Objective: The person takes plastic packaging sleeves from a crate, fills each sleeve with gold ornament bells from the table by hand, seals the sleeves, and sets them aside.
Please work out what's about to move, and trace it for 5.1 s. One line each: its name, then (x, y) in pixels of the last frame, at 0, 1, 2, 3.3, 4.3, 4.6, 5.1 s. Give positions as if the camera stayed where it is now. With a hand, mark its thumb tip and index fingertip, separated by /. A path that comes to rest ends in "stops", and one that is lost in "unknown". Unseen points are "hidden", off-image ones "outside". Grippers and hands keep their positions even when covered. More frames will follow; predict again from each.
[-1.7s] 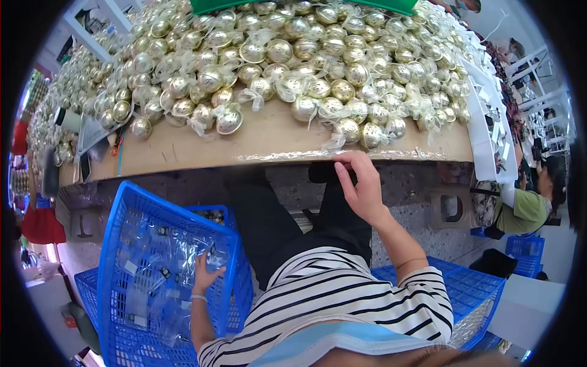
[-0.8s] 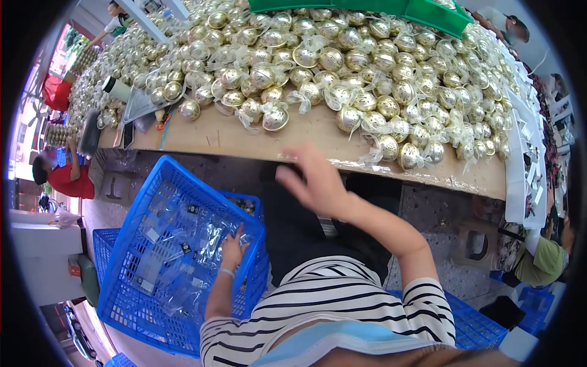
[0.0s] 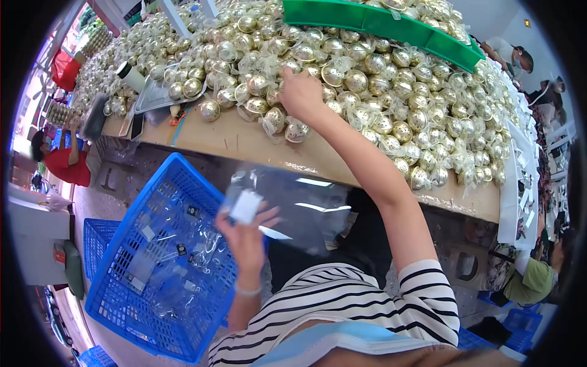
clear plastic packaging sleeve: (286, 209) (339, 168) (338, 169) (338, 169) (338, 169) (343, 172) (312, 171)
gold ornament bell with ribbon: hidden hidden (343, 94) (305, 130) (365, 95) stops
gold ornament bell with ribbon: hidden (334, 73) (370, 72) (464, 147) (431, 182) (413, 194) (380, 175)
left hand: (253, 221)/(233, 206) (334, 191)/(337, 168) (368, 106)/(348, 62) (335, 133)/(326, 117) (361, 109)/(383, 95) (319, 197)/(338, 164) (282, 191)/(294, 161)
right hand: (278, 95)/(290, 72) (333, 95)/(331, 75) (357, 69)/(356, 64) (442, 152)/(446, 133) (435, 194)/(438, 177) (401, 208)/(415, 183) (370, 190)/(386, 167)

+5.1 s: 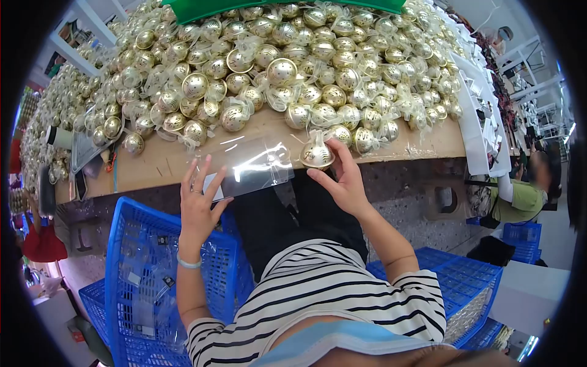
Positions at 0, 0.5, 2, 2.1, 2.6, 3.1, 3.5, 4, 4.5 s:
clear plastic packaging sleeve: (249, 168) (237, 166) (267, 162) (263, 162) (264, 160) (247, 160) (242, 158) (245, 164) (252, 159)
gold ornament bell with ribbon: (282, 72) (282, 72) (282, 72) (282, 72) (309, 85) (314, 154) (300, 136) (226, 175) (216, 180)
gold ornament bell with ribbon: (317, 154) (311, 158) (222, 157) (224, 157) (225, 153) (205, 153) (200, 150) (202, 155) (210, 151)
left hand: (226, 200)/(224, 169) (214, 202)/(209, 168) (242, 195)/(238, 160) (243, 195)/(241, 159) (244, 192)/(242, 153) (225, 193)/(220, 154) (218, 191)/(211, 154) (219, 193)/(215, 155) (226, 189)/(222, 153)
right hand: (311, 173)/(322, 142) (298, 170)/(315, 140) (302, 151)/(288, 143) (304, 103)/(310, 88) (325, 81)/(310, 64) (312, 169)/(321, 138) (297, 154)/(307, 121) (233, 184)/(225, 160) (280, 177)/(268, 170)

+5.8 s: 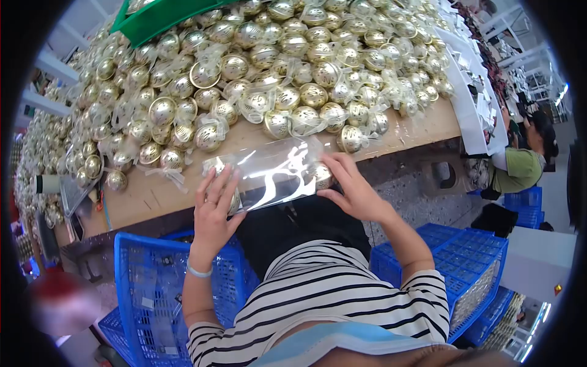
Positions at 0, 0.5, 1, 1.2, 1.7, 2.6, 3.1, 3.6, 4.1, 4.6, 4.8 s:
gold ornament bell with ribbon: (319, 175) (241, 166) (240, 164) (242, 165) (243, 165) (242, 163) (242, 161) (244, 160) stops
gold ornament bell with ribbon: (278, 124) (278, 124) (278, 124) (274, 121) (278, 119) (339, 141) (300, 171) (250, 185) stops
gold ornament bell with ribbon: (350, 139) (350, 139) (350, 139) (350, 139) (350, 139) (350, 139) (350, 139) (350, 139) (349, 139) (341, 149) (303, 164)
left hand: (244, 210)/(237, 174) (239, 211)/(247, 179) (240, 211)/(246, 176) (240, 212)/(245, 176) (240, 212)/(246, 173) (242, 211)/(246, 171) (243, 211)/(243, 171) (244, 207)/(260, 175) (247, 203)/(267, 173) (258, 202)/(272, 170) (258, 198)/(275, 168)
right hand: (322, 196)/(321, 157) (260, 174)/(258, 152) (311, 134)/(295, 121) (283, 132)/(267, 129) (290, 122)/(266, 113) (339, 158)/(341, 121) (304, 193)/(303, 156) (274, 190)/(265, 176) (330, 148)/(361, 136) (331, 161)/(352, 133) (305, 183)/(309, 144)

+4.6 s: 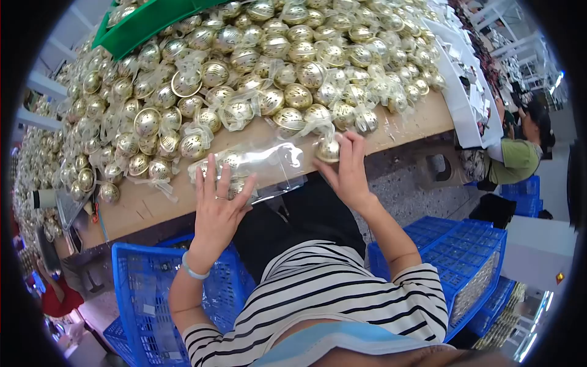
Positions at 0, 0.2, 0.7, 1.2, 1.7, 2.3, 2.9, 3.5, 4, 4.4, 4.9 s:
clear plastic packaging sleeve: (249, 172) (247, 172) (249, 168) (248, 171) (250, 171) (232, 142) (233, 143) (224, 148) (234, 141) (248, 163) (256, 163)
gold ornament bell with ribbon: (327, 150) (289, 168) (258, 150) (259, 149) (256, 149) (210, 120) (215, 128) (225, 155) (242, 134) (261, 153) (269, 150)
gold ornament bell with ribbon: (317, 117) (317, 117) (317, 117) (348, 121) (276, 174) (247, 146) (248, 166) (241, 111) (82, 153) (287, 24) (317, 42)
left hand: (246, 208)/(256, 176) (246, 204)/(260, 174) (243, 204)/(259, 171) (244, 207)/(257, 169) (252, 206)/(258, 163) (269, 163)/(186, 145) (272, 178)/(197, 146) (255, 185)/(193, 146) (271, 169)/(204, 133) (255, 191)/(253, 134) (267, 202)/(273, 142)
right hand: (318, 163)/(337, 133) (291, 188)/(294, 147) (306, 164)/(305, 137) (337, 134)/(354, 103) (295, 177)/(280, 162) (255, 177)/(249, 132) (194, 77)/(193, 120) (203, 38)/(225, 43) (147, 22)/(183, 31) (263, 7)/(287, 13) outside

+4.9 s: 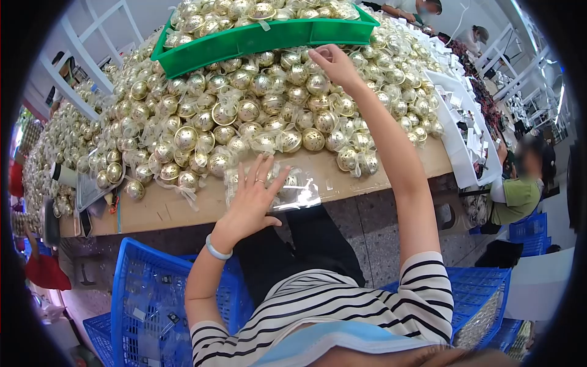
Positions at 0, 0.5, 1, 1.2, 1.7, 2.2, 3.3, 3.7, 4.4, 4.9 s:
gold ornament bell with ribbon: (317, 66) (330, 81) (330, 188) (317, 188) (325, 172) (326, 178) hidden hidden (307, 193) (290, 194)
left hand: (278, 222)/(289, 170) (283, 215)/(296, 180) (275, 217)/(284, 179) (275, 218)/(285, 183) (275, 216)/(285, 184) (279, 220)/(285, 189) (279, 219)/(288, 187) (279, 217)/(285, 186) (275, 212)/(284, 183) (276, 209)/(277, 157)
right hand: (306, 57)/(317, 53) (320, 96)/(339, 74) (328, 203)/(335, 173) (323, 203)/(319, 174) (333, 165)/(309, 167) (337, 168)/(310, 174) (334, 185)/(334, 167) (324, 199)/(326, 175) (319, 206)/(309, 181) (303, 198)/(298, 185)

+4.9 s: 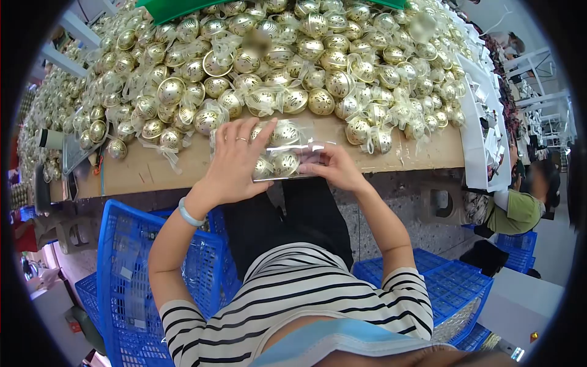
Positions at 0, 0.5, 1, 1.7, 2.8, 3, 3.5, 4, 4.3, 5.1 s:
clear plastic packaging sleeve: (273, 150) (271, 153) (267, 143) (267, 156) (254, 165) (255, 161) (262, 187) (280, 208) (298, 185) (407, 217)
gold ornament bell with ribbon: (285, 134) (286, 134) (262, 116) hidden hidden hidden hidden hidden hidden hidden
left hand: (267, 180)/(275, 121) (268, 185)/(279, 133) (284, 169)/(238, 124) (275, 184)/(242, 157) (246, 175)/(203, 150) (225, 157)/(187, 130) (242, 188)/(220, 175) (248, 219)/(232, 240) (275, 224)/(286, 272) (425, 224)/(435, 213)
right hand: (301, 170)/(296, 153) (303, 141)/(306, 127) (314, 160)/(322, 131) (276, 131)/(256, 109) (294, 160)/(273, 140) (280, 165)/(269, 129) (289, 200)/(280, 173) (296, 211)/(295, 199) (319, 214)/(325, 213) (414, 235)/(451, 198)

